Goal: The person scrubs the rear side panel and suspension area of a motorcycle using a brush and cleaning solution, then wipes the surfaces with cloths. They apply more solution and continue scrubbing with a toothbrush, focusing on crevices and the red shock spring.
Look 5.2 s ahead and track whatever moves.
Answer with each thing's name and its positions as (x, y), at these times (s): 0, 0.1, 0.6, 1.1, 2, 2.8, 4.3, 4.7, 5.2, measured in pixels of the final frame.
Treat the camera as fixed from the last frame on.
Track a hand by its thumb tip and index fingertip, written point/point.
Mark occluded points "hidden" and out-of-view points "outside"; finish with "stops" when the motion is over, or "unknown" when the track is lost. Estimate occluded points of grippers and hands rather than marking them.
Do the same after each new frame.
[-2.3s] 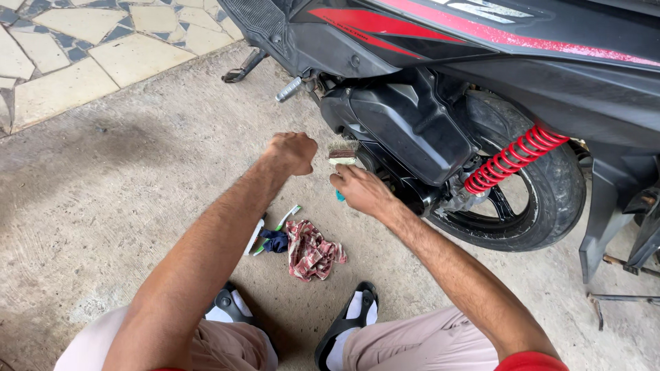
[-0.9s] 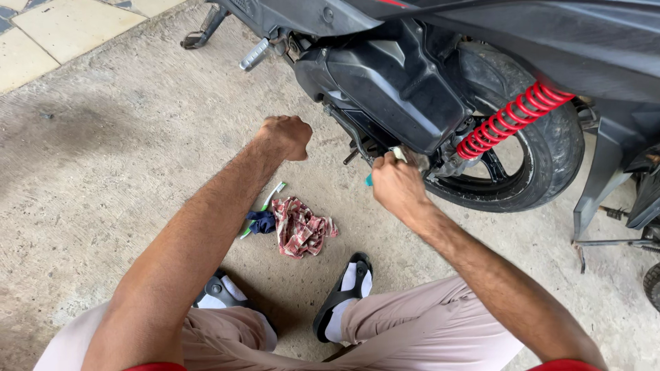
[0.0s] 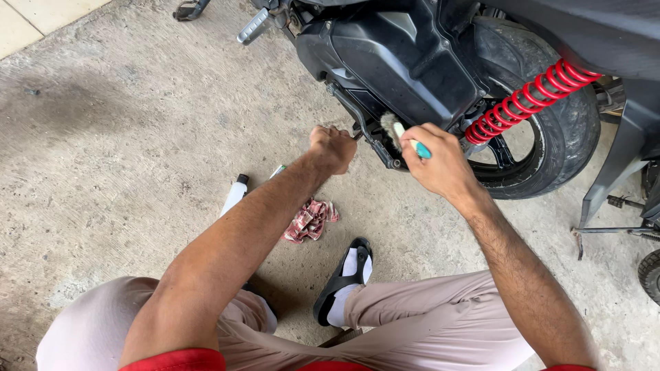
paintbrush with white and teal handle: (402, 135) (417, 150) (419, 166) (470, 167) (491, 163) (596, 165) outside outside (598, 91)
left hand: (334, 163)/(338, 152) (335, 165)/(339, 155) (332, 171)/(329, 159) (342, 182)/(337, 172) (430, 189)/(435, 176) (532, 166)/(528, 119) (618, 155)/(623, 130) (614, 139)/(615, 118) (527, 58)/(504, 59)
right hand: (405, 146)/(404, 142) (418, 153)/(419, 152) (423, 175)/(418, 170) (471, 171)/(468, 165) (486, 177)/(488, 174) (596, 165)/(599, 169) outside outside (569, 127)/(588, 119)

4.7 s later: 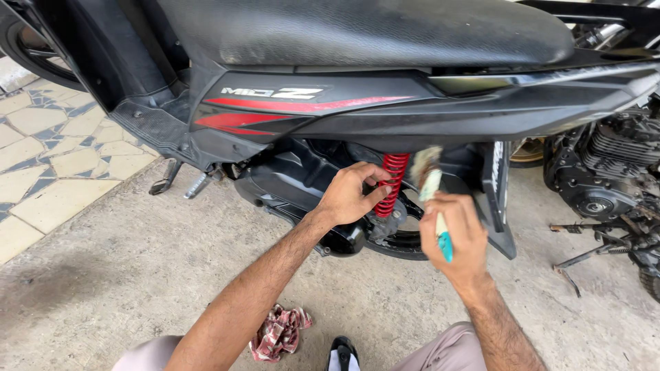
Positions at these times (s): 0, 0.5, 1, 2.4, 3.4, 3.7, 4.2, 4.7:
paintbrush with white and teal handle: (432, 198) (281, 172) (180, 166) (232, 80) (154, 126) (85, 203) (140, 268) (181, 254)
pink camouflage cloth: (279, 332) (279, 332) (279, 332) (279, 332) (279, 332) (279, 332) (279, 332) (267, 344)
left hand: (389, 191)/(386, 178) (312, 164)/(302, 168) (259, 164)/(253, 165) (201, 132)/(197, 136) (209, 161)/(205, 160) (201, 224)/(197, 216) (221, 312)/(221, 305) (249, 326)/(244, 318)
right hand: (431, 209)/(432, 205) (323, 199)/(326, 192) (265, 194)/(267, 190) (246, 65)/(251, 75) (207, 121)/(208, 123) (203, 212)/(202, 212) (251, 300)/(239, 298) (265, 330)/(259, 325)

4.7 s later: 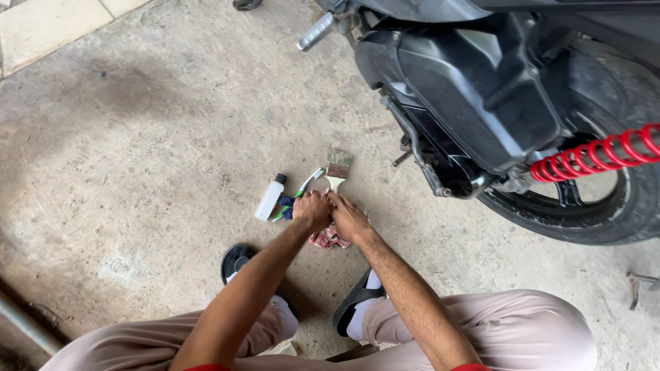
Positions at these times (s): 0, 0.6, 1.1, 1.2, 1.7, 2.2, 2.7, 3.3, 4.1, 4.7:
pink camouflage cloth: (328, 229) (432, 170) (516, 118) (517, 118) (484, 168) (535, 69) (557, 111) (591, 156) (481, 170) (479, 196)
left hand: (326, 215)/(322, 204) (408, 117)/(406, 121) (469, 137)/(481, 95) (468, 138)/(480, 95) (455, 99)/(458, 77) (491, 140)/(510, 91) (501, 155)/(525, 99) (474, 151)/(515, 98) (464, 146)/(510, 99) (464, 151)/(510, 102)
right hand: (339, 225)/(334, 217) (443, 183)/(444, 160) (507, 93)/(528, 65) (515, 95)/(530, 66) (511, 150)/(525, 137) (543, 41)/(554, 25) (571, 115)/(597, 91) (635, 141)/(630, 133) (464, 170)/(468, 164) (487, 197)/(493, 185)

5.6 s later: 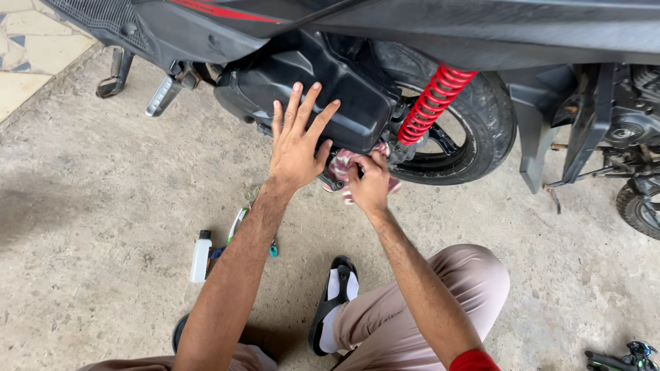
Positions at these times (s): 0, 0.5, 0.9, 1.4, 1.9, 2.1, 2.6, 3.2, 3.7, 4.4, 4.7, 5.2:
pink camouflage cloth: (358, 168) (300, 158) (327, 159) (483, 146) (522, 158) (509, 165) (517, 164) (506, 181) (498, 210) (510, 195) (508, 190) (481, 172)
left hand: (326, 142)/(335, 105) (271, 137)/(265, 121) (305, 151)/(305, 139) (449, 152)/(465, 124) (503, 148)/(526, 118) (497, 174)/(522, 147) (491, 179)/(510, 148) (475, 202)/(504, 170) (482, 216)/(506, 186) (510, 202)/(486, 191) (504, 164)/(506, 161) (460, 96)/(454, 110)
right hand: (358, 166)/(356, 158) (290, 165)/(293, 147) (310, 160)/(310, 152) (510, 151)/(510, 139) (513, 155)/(521, 146) (515, 171)/(526, 166) (531, 165)/(535, 160) (523, 179)/(512, 174) (532, 196)/(525, 202) (574, 176)/(545, 179) (578, 163)/(554, 166) (573, 168)/(581, 156)

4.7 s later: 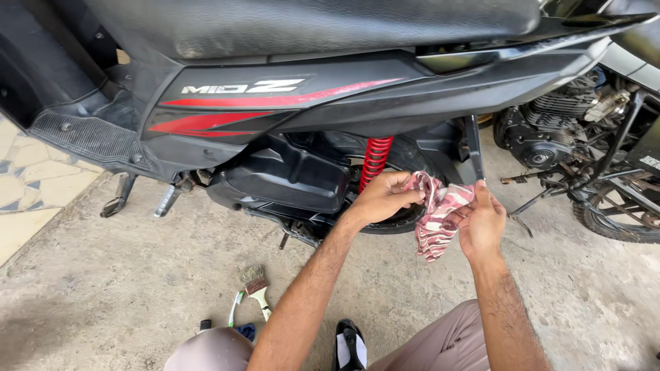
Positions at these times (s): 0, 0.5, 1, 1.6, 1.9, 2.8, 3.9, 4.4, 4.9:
pink camouflage cloth: (438, 213) (409, 205) (479, 177) (467, 198) (475, 184) (484, 173) (465, 167) (458, 161) (468, 167)
left hand: (422, 193)/(425, 192) (374, 154)/(372, 164) (470, 138)/(477, 138) (492, 157)/(479, 115) (498, 178)/(490, 160) (469, 152)/(459, 159) (456, 146)/(451, 147) (488, 151)/(466, 120) (492, 180)/(464, 152)
right hand: (481, 181)/(467, 187) (471, 185)/(473, 176) (561, 158)/(547, 149) (478, 139)/(475, 120) (493, 128)/(495, 122) (528, 130)/(532, 123) (497, 129)/(508, 109) (487, 94)/(495, 90) (497, 109)/(492, 106)

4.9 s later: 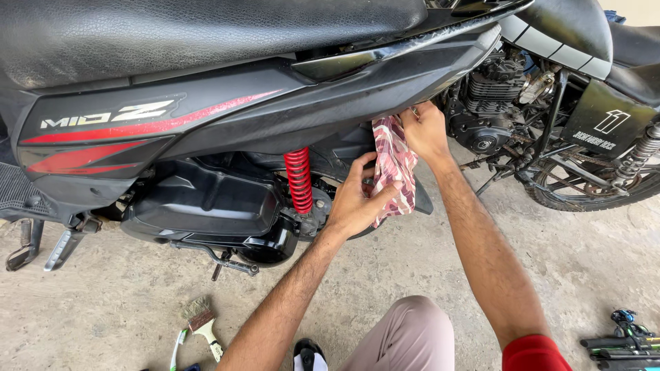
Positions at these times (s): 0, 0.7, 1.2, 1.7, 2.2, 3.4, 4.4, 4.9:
dark blue cloth: outside outside outside outside outside (44, 353) (157, 302) (189, 225)
left hand: (397, 189)/(373, 158) (334, 230)/(317, 196) (179, 293)/(162, 273) (147, 364)/(129, 352) outside outside (114, 296)/(115, 288) (143, 296)/(147, 290)
right hand: (405, 106)/(402, 103) (321, 209)/(316, 203) (162, 296)/(155, 290) (137, 367)/(135, 364) outside (84, 331)/(88, 319) (104, 286)/(105, 289) (172, 216)/(153, 195)

